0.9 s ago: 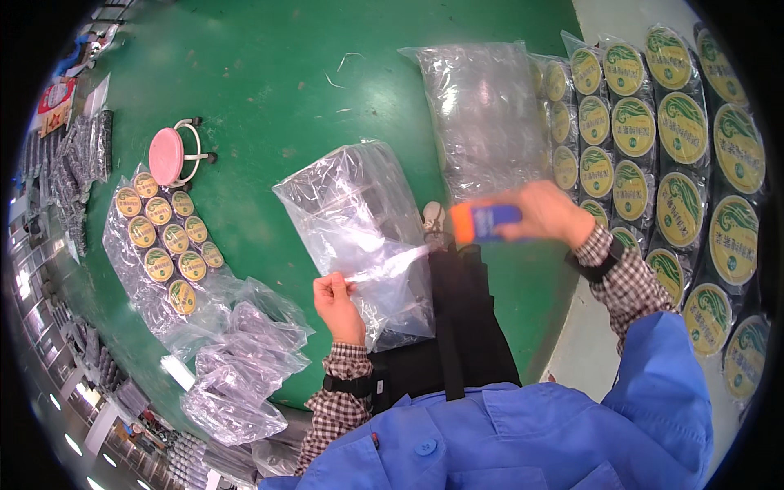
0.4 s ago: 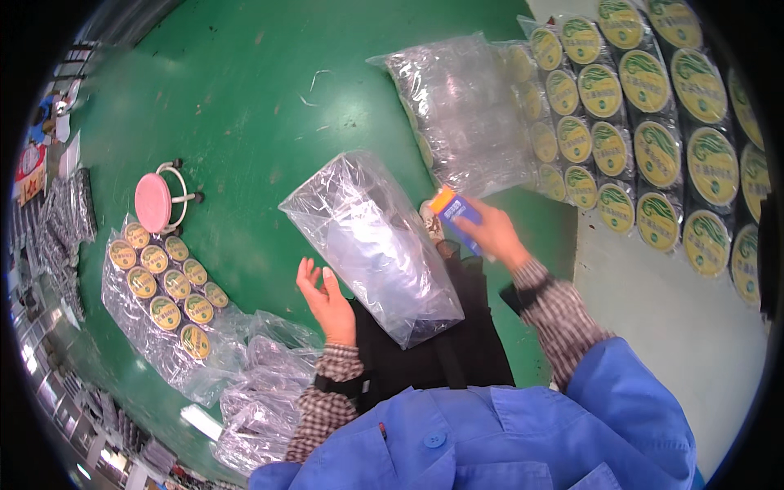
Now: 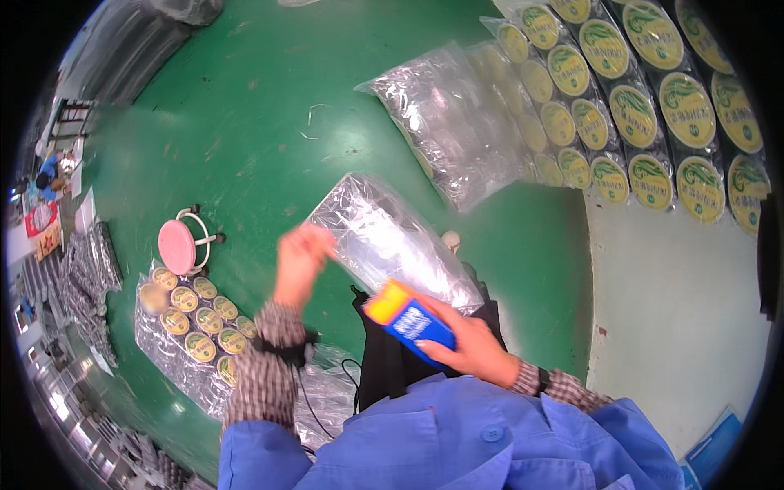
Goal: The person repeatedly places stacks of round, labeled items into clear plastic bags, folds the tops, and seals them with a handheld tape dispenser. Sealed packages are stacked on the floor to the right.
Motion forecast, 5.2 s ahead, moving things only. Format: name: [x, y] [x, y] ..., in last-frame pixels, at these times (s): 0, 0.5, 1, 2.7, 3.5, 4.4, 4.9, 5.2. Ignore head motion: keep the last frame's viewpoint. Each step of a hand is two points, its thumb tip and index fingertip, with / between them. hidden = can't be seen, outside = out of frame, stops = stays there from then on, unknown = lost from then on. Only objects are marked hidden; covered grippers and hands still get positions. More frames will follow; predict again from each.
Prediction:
orange and blue tape dispenser: [410, 321] [512, 208] [559, 146] [505, 153] [510, 157] stops
clear plastic bag of round items: [392, 245] [429, 248] [451, 211] [467, 139] stops
clear plastic bag of round items: [325, 402] [325, 402] [325, 402] [325, 402] outside outside [510, 459] [456, 404]
left hand: [329, 236]/[329, 244] [375, 172]/[379, 174] [368, 234]/[372, 232] [426, 234]/[424, 234] [352, 453]/[354, 455] [440, 417]/[441, 418] [374, 383]/[377, 385] [347, 361]/[332, 351]
right hand: [424, 349]/[422, 296] [485, 306]/[487, 298] [556, 185]/[548, 191] [509, 181]/[498, 163] [501, 310]/[495, 300] [419, 377]/[395, 357] [551, 304]/[525, 273] [553, 261]/[547, 244]

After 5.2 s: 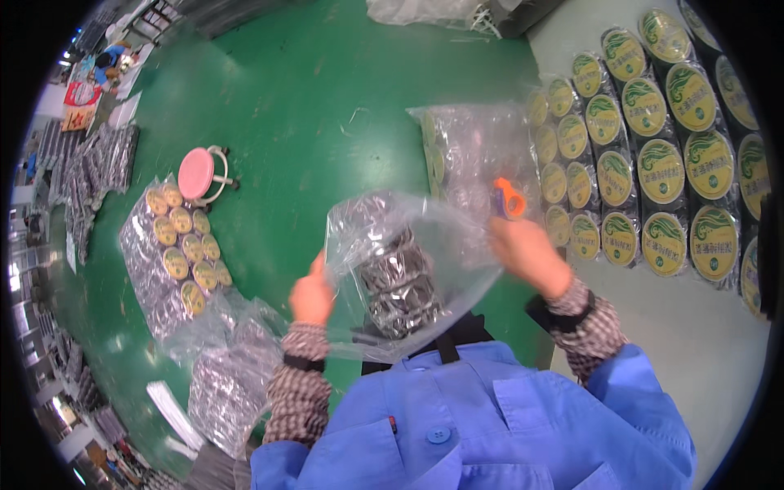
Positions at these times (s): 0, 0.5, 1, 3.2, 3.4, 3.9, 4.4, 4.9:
clear plastic bag of round items: [394, 272] [367, 273] [338, 252] [379, 261] [382, 248] [354, 252] [335, 256] [342, 245]
left hand: [313, 278]/[306, 262] [338, 225]/[336, 221] [365, 363]/[361, 360] [387, 222]/[400, 212] [352, 290]/[363, 292] [376, 360]/[383, 349] [324, 330]/[303, 307] [271, 281]/[266, 252]
right hand: [509, 244]/[508, 230] [350, 253]/[342, 227] [386, 295]/[370, 270] [375, 337]/[385, 298] [391, 337]/[401, 301] [385, 298]/[381, 268] [394, 304]/[376, 272] [378, 318]/[378, 274]

